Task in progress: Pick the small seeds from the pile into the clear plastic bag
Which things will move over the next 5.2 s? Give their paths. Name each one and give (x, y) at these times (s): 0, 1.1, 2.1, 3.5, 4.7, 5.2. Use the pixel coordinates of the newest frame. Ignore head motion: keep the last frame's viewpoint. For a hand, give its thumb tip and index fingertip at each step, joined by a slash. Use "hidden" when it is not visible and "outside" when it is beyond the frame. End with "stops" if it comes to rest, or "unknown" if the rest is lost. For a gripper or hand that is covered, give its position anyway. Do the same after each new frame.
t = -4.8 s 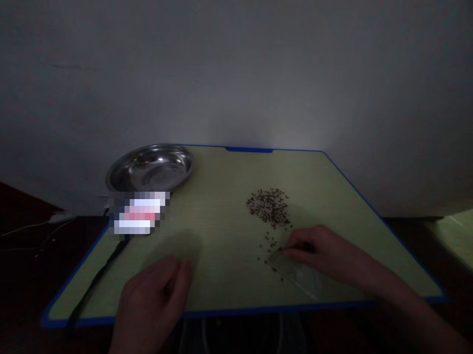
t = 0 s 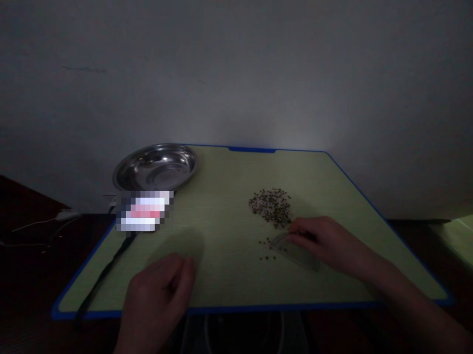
clear plastic protractor: (294, 252) (294, 245) (290, 243) (291, 243) (289, 244) (285, 240)
right hand: (289, 236)/(291, 244) (287, 231)/(289, 237) (287, 226)/(290, 234) (285, 228)/(286, 234) (282, 229)/(285, 237) (275, 228)/(278, 234)

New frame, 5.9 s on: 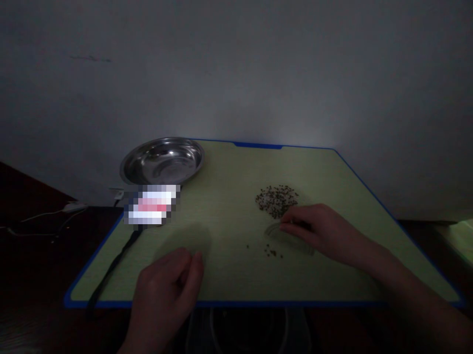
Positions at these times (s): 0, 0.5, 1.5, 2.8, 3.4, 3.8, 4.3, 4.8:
clear plastic protractor: (290, 238) (294, 251) (294, 260) (287, 260) (310, 219) (288, 222) (268, 228) (262, 276)
right hand: (280, 227)/(282, 232) (285, 238)/(288, 244) (287, 245)/(290, 252) (279, 247)/(281, 253) (299, 209)/(302, 216) (280, 211)/(285, 214) (261, 218)/(269, 222) (250, 264)/(257, 265)

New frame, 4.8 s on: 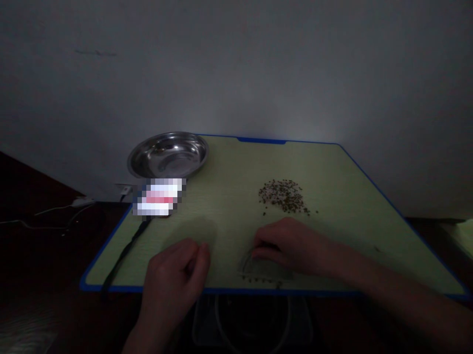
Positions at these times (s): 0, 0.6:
clear plastic protractor: (266, 266) (279, 252)
right hand: (254, 254)/(260, 256) (271, 239)/(279, 247)

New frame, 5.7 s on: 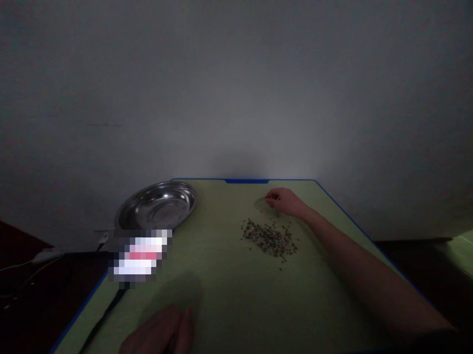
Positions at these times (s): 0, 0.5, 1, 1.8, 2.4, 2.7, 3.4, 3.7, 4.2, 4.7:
clear plastic protractor: (271, 206) (264, 237) (271, 241) (334, 278) (324, 282) (308, 305) (298, 318) (302, 320) (277, 308) (262, 339)
pile of small seeds: (269, 238) (265, 241) (269, 248) stops
right hand: (264, 201)/(263, 196) (259, 228)/(254, 230) (273, 232)/(270, 236) (327, 263)/(318, 259) (320, 271)/(310, 265) (309, 285)/(298, 279) (299, 301)/(287, 289) (304, 305)/(293, 293) (277, 288)/(267, 279) (257, 318)/(244, 323)

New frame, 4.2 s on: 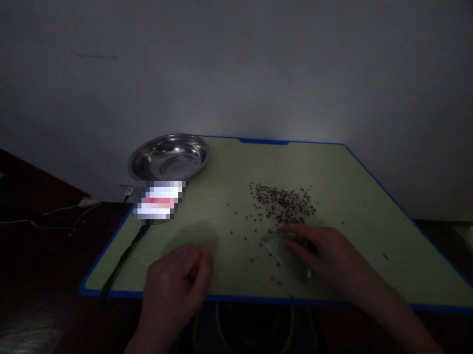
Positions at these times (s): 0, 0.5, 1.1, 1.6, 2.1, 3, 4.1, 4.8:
clear plastic protractor: (286, 256) (270, 277) (281, 262) (249, 222) (229, 197) (248, 280) (291, 240) (328, 192)
left hand: (206, 252)/(194, 285) (205, 252)/(193, 285) (205, 252)/(193, 285) (204, 252)/(193, 284) (198, 254)/(190, 286) (187, 256)/(183, 284) (178, 254)/(197, 237) (219, 256)/(221, 230)
right hand: (288, 240)/(277, 232) (267, 261)/(253, 263) (280, 248)/(267, 246) (250, 211)/(242, 208) (227, 188)/(224, 188) (239, 267)/(235, 270) (289, 229)/(286, 232) (331, 181)/(329, 184)

